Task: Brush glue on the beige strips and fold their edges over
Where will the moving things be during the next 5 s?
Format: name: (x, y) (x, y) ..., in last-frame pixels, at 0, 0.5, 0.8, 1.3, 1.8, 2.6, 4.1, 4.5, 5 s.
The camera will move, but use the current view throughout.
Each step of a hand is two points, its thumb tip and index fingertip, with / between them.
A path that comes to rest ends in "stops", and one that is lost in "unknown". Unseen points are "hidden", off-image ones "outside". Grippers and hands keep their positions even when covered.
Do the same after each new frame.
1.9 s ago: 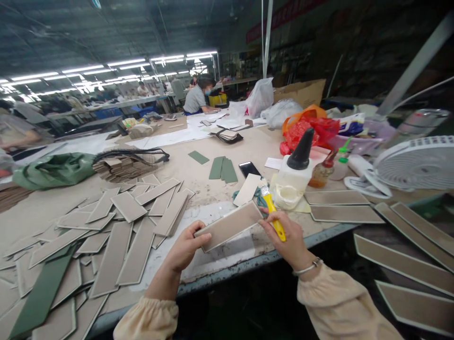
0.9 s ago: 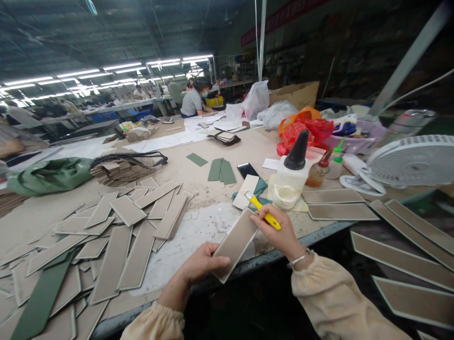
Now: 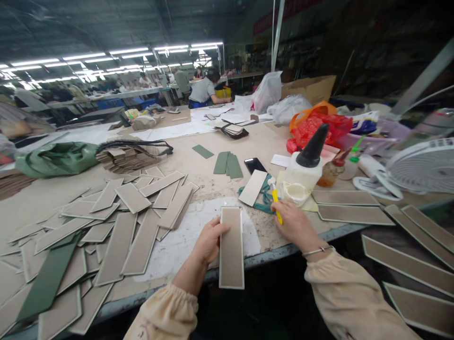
yellow-handled glue brush: (276, 200) (271, 208) (267, 210) (259, 215) (257, 221) (259, 222) (271, 216) (271, 215) (259, 227)
beige strip with pale border: (231, 246) (241, 251) (250, 257) (253, 262) (250, 259) (245, 256) (237, 265) (234, 266) (233, 264)
teal cloth strip: (263, 198) (252, 205) (252, 205) (252, 206) (251, 208) (252, 208) (250, 215) stops
left hand: (232, 227)/(232, 222) (240, 231)/(241, 223) (248, 234)/(248, 227) (249, 238)/(247, 229) (245, 233)/(242, 224) (244, 233)/(242, 224) (248, 252)/(254, 247) (246, 252)/(253, 249) (241, 253)/(244, 252)
right hand: (278, 215)/(272, 212) (264, 217)/(268, 218) (257, 217)/(264, 218) (254, 224)/(257, 223) (255, 232)/(256, 232) (255, 234)/(257, 233) (263, 225)/(267, 223) (266, 227)/(267, 224) (258, 239)/(261, 241)

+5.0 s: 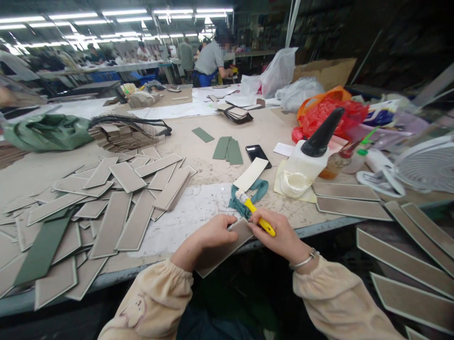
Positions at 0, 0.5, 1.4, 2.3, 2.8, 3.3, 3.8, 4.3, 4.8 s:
yellow-handled glue brush: (255, 213) (274, 199) (271, 201) (258, 211) (257, 219) (259, 214) (264, 215) (259, 216) (292, 194)
beige strip with pale border: (226, 246) (232, 216) (239, 217) (236, 218) (232, 214) (234, 214) (225, 206) (220, 202) (214, 199)
teal cloth strip: (248, 198) (249, 193) (259, 199) (257, 196) (256, 196) (256, 196) (250, 202) (250, 202) (260, 200)
left hand: (235, 236)/(238, 236) (261, 244)/(263, 245) (246, 232)/(248, 222) (243, 224)/(244, 219) (239, 220)/(240, 215) (241, 222)/(242, 217) (231, 212)/(232, 207) (227, 208)/(227, 203) (221, 206)/(219, 199)
right hand: (253, 225)/(256, 227) (263, 208)/(275, 209) (260, 209)/(266, 210) (252, 221)/(255, 221) (252, 229)/(255, 231) (254, 225)/(257, 226) (258, 227)/(264, 229) (258, 229)/(261, 231) (284, 208)/(285, 206)

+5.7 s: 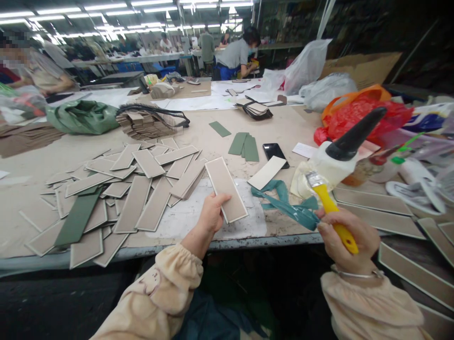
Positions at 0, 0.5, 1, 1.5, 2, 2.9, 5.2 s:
yellow-handled glue brush: (331, 210) (399, 197) (318, 201) (273, 204) (284, 200) (273, 206) (305, 202)
beige strip with pale border: (226, 190) (227, 189) (232, 193) (234, 195) (242, 200) (244, 200) (147, 163)
teal cloth strip: (287, 204) (305, 203) (296, 204) (272, 198) (274, 195) (279, 196) (286, 217)
left hand: (231, 196)/(230, 189) (232, 196)/(230, 190) (238, 200)/(237, 195) (241, 202)/(240, 196) (249, 208)/(248, 202) (255, 210)/(252, 202) (159, 157)/(149, 151)
right hand: (320, 225)/(324, 225) (363, 211)/(367, 215) unknown

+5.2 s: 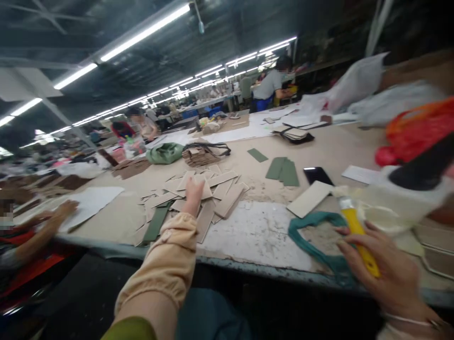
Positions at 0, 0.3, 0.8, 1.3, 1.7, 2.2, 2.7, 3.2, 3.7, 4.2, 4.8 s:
yellow-handled glue brush: (357, 236) (380, 230) (377, 234) (396, 233) (398, 234) (354, 240) (344, 243) (292, 241) (269, 246) (285, 244) (326, 244)
cream backing strip: (310, 198) (310, 198) (310, 198) (309, 199) (301, 186) (263, 245) (269, 246) (267, 248) (265, 248) (267, 248) (272, 248)
left hand: (211, 183)/(204, 177) (259, 197)/(259, 196) (296, 186)/(293, 188) (317, 187)/(303, 181) (308, 186)/(301, 183) (267, 248)/(270, 239) (234, 238)/(240, 239) (236, 247)/(243, 249) (238, 250)/(245, 252) stops
right hand: (341, 247)/(345, 243) (359, 241)/(363, 238) (364, 248)/(365, 243) (382, 246)/(383, 241) (383, 246)/(383, 242) (344, 253)/(343, 248) (342, 243)/(334, 239) (294, 239)/(290, 238) (271, 243)/(269, 245) (284, 237)/(285, 243) (324, 236)/(326, 245)

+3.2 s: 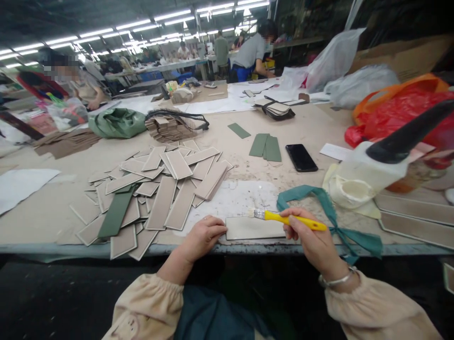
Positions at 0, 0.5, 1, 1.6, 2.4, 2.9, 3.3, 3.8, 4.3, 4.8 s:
yellow-handled glue brush: (287, 219) (261, 226) (276, 222) (318, 219) (270, 228) (319, 218) (270, 223) (271, 219) (282, 219) (314, 216)
right hand: (290, 217)/(283, 216) (264, 223)/(260, 225) (276, 215)/(275, 221) (317, 211)/(317, 219) (272, 222)/(272, 230) (318, 212)/(318, 219) (272, 219)/(268, 221) (272, 213)/(272, 219) (283, 213)/(281, 218) (314, 209)/(312, 216)

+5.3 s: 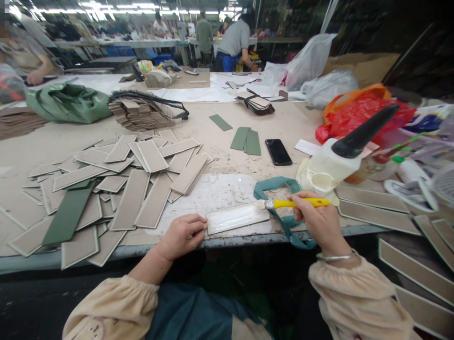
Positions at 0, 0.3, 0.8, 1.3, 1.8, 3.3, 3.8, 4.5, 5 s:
yellow-handled glue brush: (292, 203) (291, 204) (293, 208) (309, 198) (294, 189) (293, 191) (298, 197) (297, 197) (279, 194)
cream backing strip: (238, 217) (238, 218) (238, 218) (246, 223) (246, 223) (246, 223) (246, 223) (240, 222) (239, 223)
plain beige strip: (189, 174) (189, 174) (189, 174) (189, 174) (191, 172) (245, 212) (252, 215) (254, 212) (242, 215)
left hand: (203, 229)/(207, 232) (202, 229)/(208, 232) (201, 230)/(208, 232) (197, 208)/(199, 204) (188, 188)/(181, 180) (217, 223)/(217, 212) (217, 220)/(217, 203) (205, 222)/(211, 223) (205, 225)/(210, 225)
right hand: (292, 197)/(290, 203) (292, 197)/(290, 204) (292, 201)/(290, 208) (315, 191)/(307, 194) (288, 203)/(283, 196) (278, 208)/(285, 206) (283, 207)/(295, 209) (283, 204)/(295, 205) (268, 204)/(277, 203)

